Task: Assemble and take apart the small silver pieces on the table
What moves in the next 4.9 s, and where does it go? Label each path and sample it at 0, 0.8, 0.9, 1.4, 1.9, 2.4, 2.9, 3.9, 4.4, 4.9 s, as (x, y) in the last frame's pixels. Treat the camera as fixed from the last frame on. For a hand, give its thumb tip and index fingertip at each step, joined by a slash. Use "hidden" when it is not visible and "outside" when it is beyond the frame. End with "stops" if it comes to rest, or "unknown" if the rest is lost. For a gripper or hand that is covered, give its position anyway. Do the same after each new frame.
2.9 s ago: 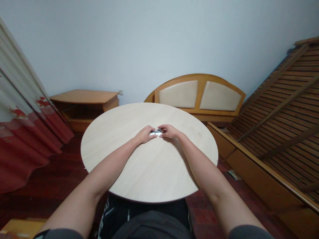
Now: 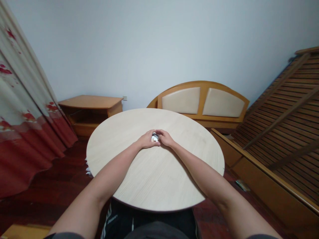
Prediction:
pile of small silver pieces: (155, 137) (155, 136) (155, 137) (156, 138) hidden hidden hidden (130, 128) (131, 125) (157, 131)
left hand: (159, 145)/(158, 133) (159, 142)/(157, 130) (160, 143)/(158, 132) (160, 142)/(159, 137) (162, 144)/(165, 141) (145, 131)/(147, 131) (138, 125)/(139, 124) (151, 137)/(151, 138) (137, 126)/(131, 122) (158, 131)/(156, 129)
right hand: (159, 137)/(153, 133) (159, 133)/(157, 128) (160, 134)/(156, 129) (160, 134)/(159, 129) (164, 133)/(165, 129) (163, 132)/(163, 131) (163, 132)/(162, 133) (156, 138)/(155, 139) (157, 137)/(155, 138) (159, 136)/(157, 137)

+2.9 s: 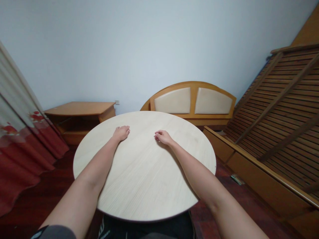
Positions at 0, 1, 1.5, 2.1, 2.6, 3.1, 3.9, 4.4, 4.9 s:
pile of small silver pieces: hidden (120, 133) (122, 131) (149, 134) (147, 135) stops
left hand: (130, 130)/(131, 129) (143, 142)/(144, 142) (128, 131)/(123, 127) (150, 134)/(149, 132) (142, 136)/(141, 133) (141, 142)/(143, 140) (141, 142)/(144, 141) (141, 143)/(143, 138) (145, 145)/(144, 144)
right hand: (156, 135)/(154, 136) (149, 142)/(148, 142) (149, 141)/(148, 142) (152, 140)/(150, 140) (161, 135)/(160, 134) unknown

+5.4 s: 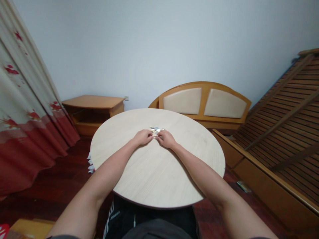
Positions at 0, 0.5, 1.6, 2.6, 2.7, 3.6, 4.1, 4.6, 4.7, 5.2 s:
thin small pin: (155, 136) (155, 135) (155, 138) (155, 138) (154, 138) (153, 138) (152, 143) (150, 140) stops
right hand: (157, 138)/(157, 139) (157, 137)/(156, 137) (155, 139)/(157, 140) (156, 140)/(157, 140) (156, 140)/(157, 140) (154, 140)/(154, 141) (155, 138)/(155, 142) (165, 130)/(164, 133) (166, 130)/(165, 132) (164, 136)/(160, 135)

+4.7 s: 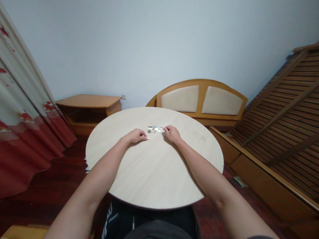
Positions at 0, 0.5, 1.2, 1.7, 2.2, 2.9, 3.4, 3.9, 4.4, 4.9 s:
left hand: (148, 139)/(146, 139) (147, 138)/(146, 137) (147, 135)/(146, 136) (146, 131)/(147, 135) (150, 132)/(151, 136) (148, 130)/(149, 133) (151, 135)/(151, 134) stops
right hand: (164, 128)/(163, 131) (162, 135)/(158, 134) (162, 134)/(160, 135) (158, 135)/(159, 136) (155, 135)/(155, 135) (159, 132)/(159, 132) (154, 135)/(153, 135) (154, 135)/(152, 133) (155, 135)/(154, 135) (156, 136)/(154, 135)

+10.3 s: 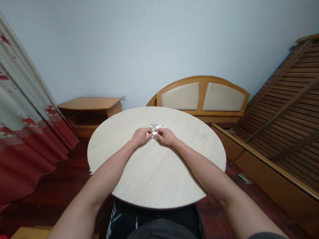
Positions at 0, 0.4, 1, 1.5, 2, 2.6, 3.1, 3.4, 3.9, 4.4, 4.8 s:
small silver strip: (155, 133) (154, 134) (161, 131) (162, 134) (162, 135) (162, 135) (162, 135) (162, 135) (163, 132) (156, 135) (155, 134)
left hand: (153, 134)/(153, 134) (153, 134)/(153, 134) (150, 135)/(150, 134) (147, 136)/(148, 137) (147, 134)/(148, 136) (147, 134)/(148, 136) (147, 136)/(149, 136) (148, 137)/(150, 138) (149, 135)/(151, 135) (154, 135)/(153, 136) (153, 135)/(152, 135)
right hand: (155, 135)/(154, 134) (156, 136)/(154, 134) (162, 133)/(160, 132) (163, 135)/(163, 134) (164, 131)/(160, 127) (168, 132)/(165, 130) (168, 134)/(164, 133) (166, 136)/(162, 137) (163, 133)/(160, 133) (152, 135)/(153, 134) (153, 135)/(152, 136)

